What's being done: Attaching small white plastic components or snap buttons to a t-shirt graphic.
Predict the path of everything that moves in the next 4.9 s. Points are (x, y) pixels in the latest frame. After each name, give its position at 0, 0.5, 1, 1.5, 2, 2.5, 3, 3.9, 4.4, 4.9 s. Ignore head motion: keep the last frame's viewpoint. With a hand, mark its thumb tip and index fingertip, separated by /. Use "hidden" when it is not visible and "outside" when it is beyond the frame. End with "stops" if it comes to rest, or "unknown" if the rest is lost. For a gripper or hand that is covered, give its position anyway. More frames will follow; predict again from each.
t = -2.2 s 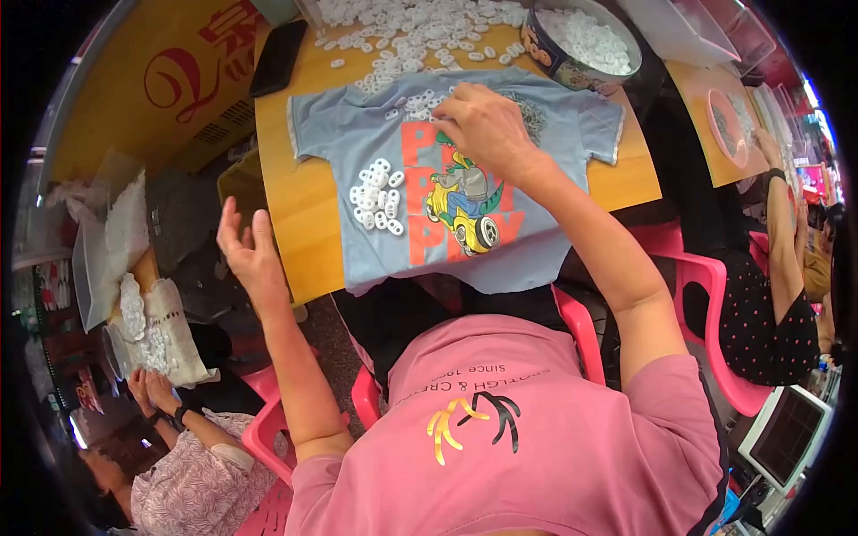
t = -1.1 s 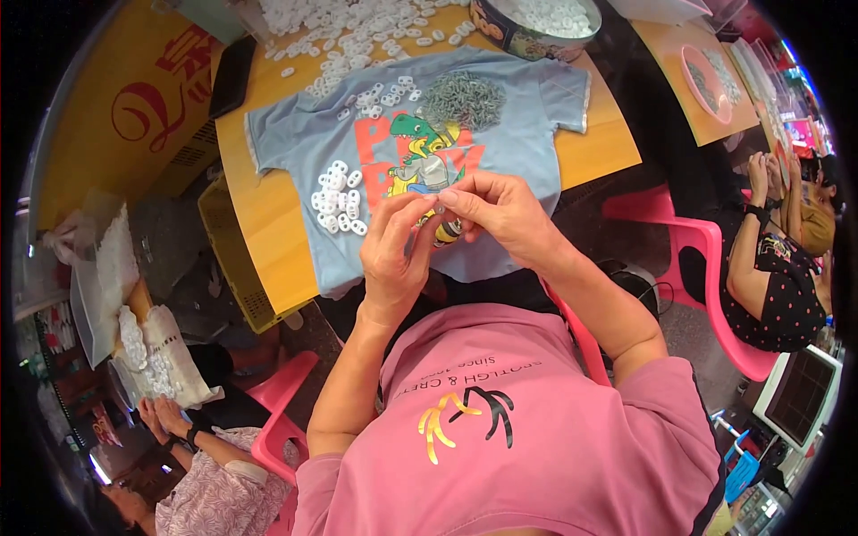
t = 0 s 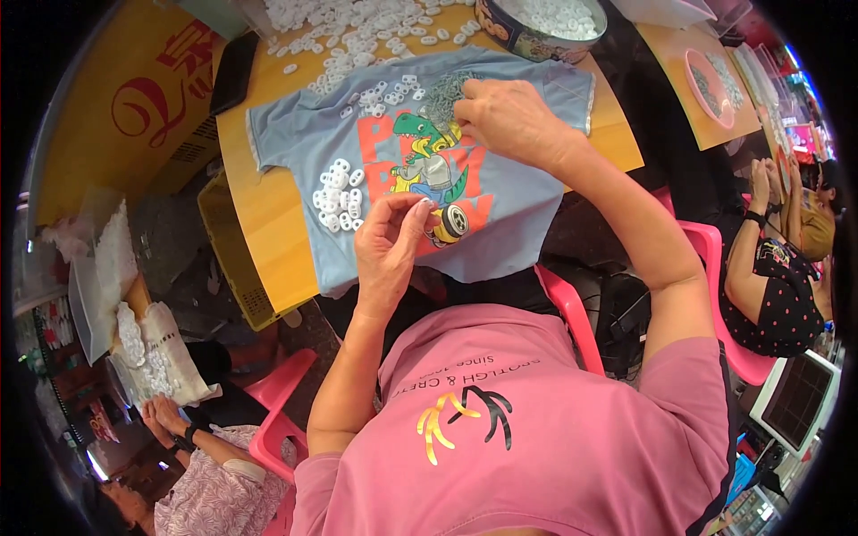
small white plastic insert: (426, 200) (416, 195) (413, 188) (413, 188) (414, 189) (403, 179) (401, 167) (398, 144) hidden hidden
tiny metal spring: hidden (464, 132) (479, 134) (480, 142) (478, 140) (479, 144) (468, 151) (468, 151) (482, 159) (488, 164)
left hand: (424, 207)/(424, 200) (410, 198)/(415, 192) (408, 193)/(411, 187) unknown
right hand: (468, 125)/(473, 118) (477, 131)/(478, 120) (488, 133)/(474, 127) (499, 137)/(479, 135) (495, 143)/(471, 130) (494, 147)/(481, 137) (484, 151)/(462, 135) (484, 159)/(474, 133) (497, 164)/(481, 155) (496, 164)/(486, 165)

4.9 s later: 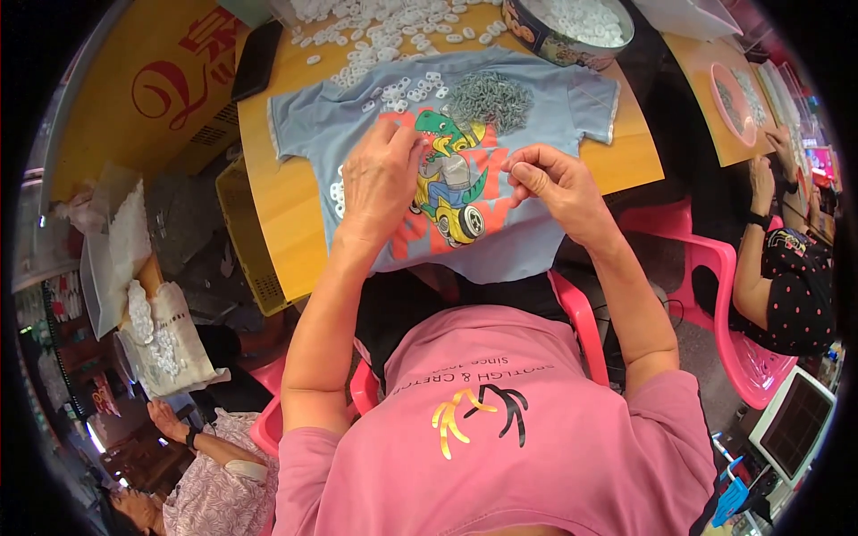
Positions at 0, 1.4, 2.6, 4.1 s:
small white plastic insert: hidden (437, 172) (432, 192) (428, 203)
tiny metal spring: (508, 167) (469, 164) hidden hidden
left hand: (422, 146)/(415, 139) (432, 176)/(436, 168) (439, 199)/(433, 194) (429, 209)/(428, 209)
right hand: (515, 168)/(506, 168) (483, 162)/(473, 160) (449, 178)/(452, 181) (446, 201)/(451, 200)

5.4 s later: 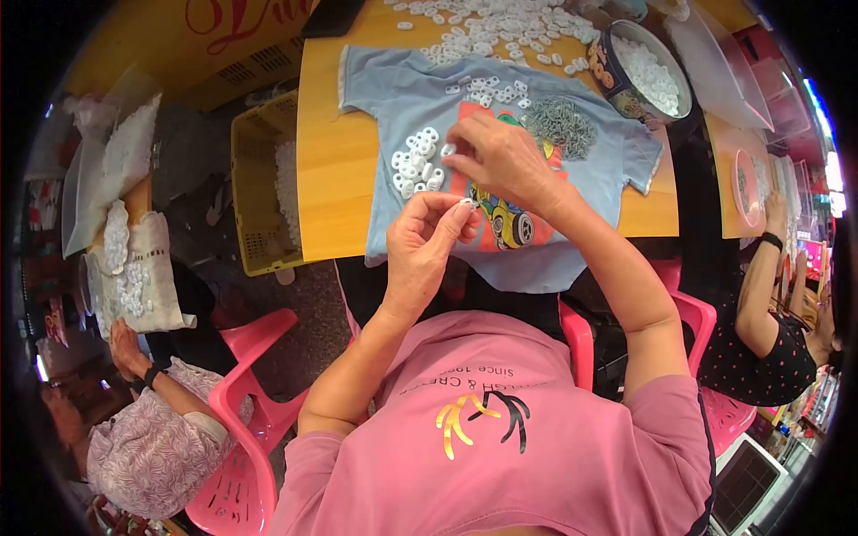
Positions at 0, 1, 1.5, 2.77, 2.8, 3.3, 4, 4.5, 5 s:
small white plastic insert: (468, 202) (501, 190) (498, 186) (499, 173) (499, 173) (501, 174) hidden hidden hidden
white oval plastic housing: (448, 150) (515, 167) (522, 172) (511, 176) (510, 176) (509, 174) (519, 189) (506, 223) (300, 157)
left hand: (463, 206)/(465, 205) (500, 201)/(497, 187) (494, 192)/(492, 184) (498, 179)/(497, 178) (498, 178)/(498, 178) (496, 180)/(496, 180) (503, 199)/(511, 169) (507, 236)/(534, 222) (313, 155)/(314, 137)
right hand: (452, 158)/(456, 141) (523, 182)/(511, 151) (530, 188)/(521, 156) (521, 190)/(512, 162) (520, 190)/(511, 163) (521, 185)/(512, 163) (539, 195)/(530, 133) (521, 232)/(515, 139) (512, 175)/(499, 130)

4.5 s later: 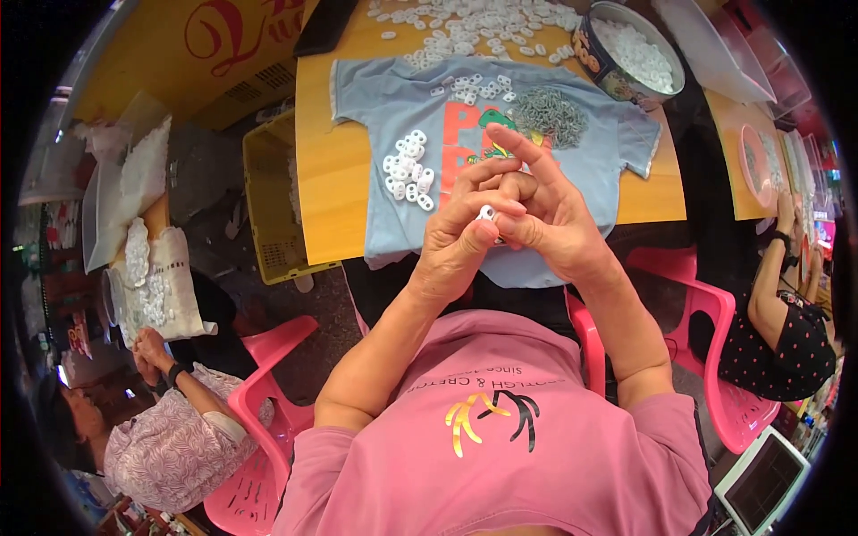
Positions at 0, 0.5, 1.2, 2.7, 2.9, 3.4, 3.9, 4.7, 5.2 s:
white oval plastic housing: (487, 214) (299, 168) hidden hidden hidden hidden hidden hidden hidden
small white plastic insert: hidden hidden hidden (497, 196) (503, 207) (480, 199) stops
left hand: (487, 226)/(517, 211) (310, 165)/(310, 148) (374, 186)/(365, 159) (492, 201)/(488, 193) (500, 214)/(498, 204) (477, 204)/(476, 195) stops
right hand: (499, 221)/(494, 131) (495, 167)/(481, 125) (439, 93)/(445, 84) (510, 200)/(504, 201) (512, 213)/(506, 213) (543, 150)/(546, 142) (535, 144)/(538, 138) (520, 124)/(523, 118) (534, 146)/(538, 141)

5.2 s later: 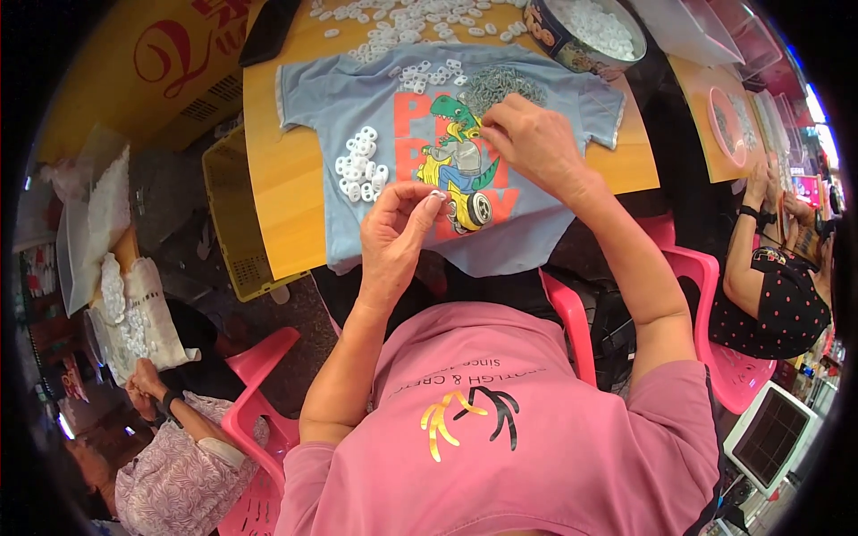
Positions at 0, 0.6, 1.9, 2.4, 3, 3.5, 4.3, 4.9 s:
small white plastic insert: (438, 194) (436, 193) (432, 171) (459, 165) (456, 160) (451, 159) (447, 152) (445, 150)
tiny metal spring: hidden hidden (483, 129) (466, 153) (461, 153) stops
left hand: (434, 199)/(435, 190) (431, 198)/(432, 189) (431, 174)/(433, 169) (458, 168)/(456, 162) (454, 167)/(455, 162) (451, 167)/(449, 162) (447, 160)/(444, 157) (439, 155)/(444, 154)
right hand: (491, 129)/(494, 123) (485, 139)/(486, 130) (493, 124)/(480, 130) (478, 141)/(468, 150) (475, 142)/(465, 149) (470, 142)/(461, 149) (464, 141)/(458, 143) (472, 159)/(461, 143)

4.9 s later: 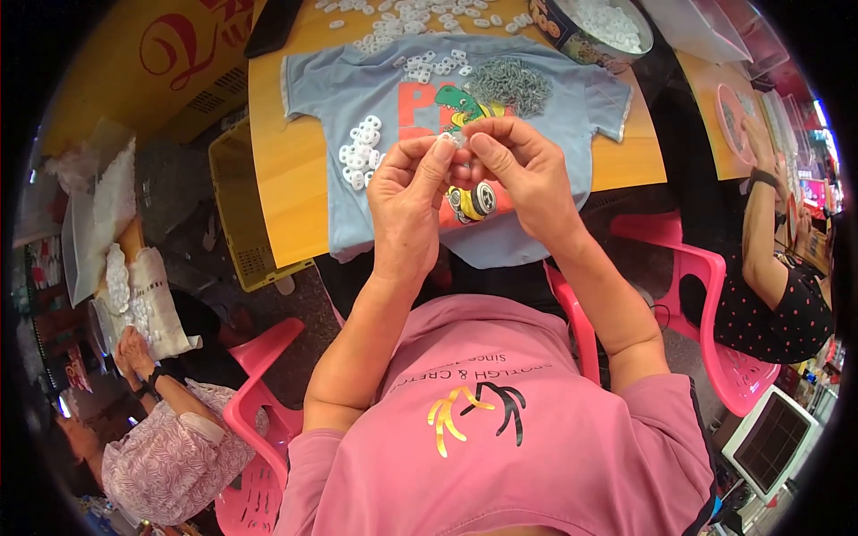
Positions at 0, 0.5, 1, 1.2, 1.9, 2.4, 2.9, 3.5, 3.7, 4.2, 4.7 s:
small white plastic insert: (448, 138) (459, 144) (459, 146) (461, 144) (460, 148) (461, 148) (454, 149) (449, 157) (459, 160) (457, 153) (444, 158)
left hand: (442, 142)/(448, 142) (454, 146)/(454, 144) (454, 148)/(457, 146) (457, 152)/(459, 151) (457, 155)/(458, 152) (459, 157)/(457, 155) (456, 158)/(454, 155) (443, 163)/(448, 163) (456, 169)/(456, 167) (455, 160)/(456, 163) (446, 167)/(445, 168)
right hand: (475, 147)/(465, 131) (483, 141)/(478, 128) (486, 140)/(483, 132) (481, 144)/(477, 144) (478, 144)/(473, 146) (478, 145)/(475, 149) (468, 142)/(465, 146) (468, 152)/(473, 146) (473, 160)/(479, 157) (474, 151)/(481, 144) (457, 152)/(465, 156)

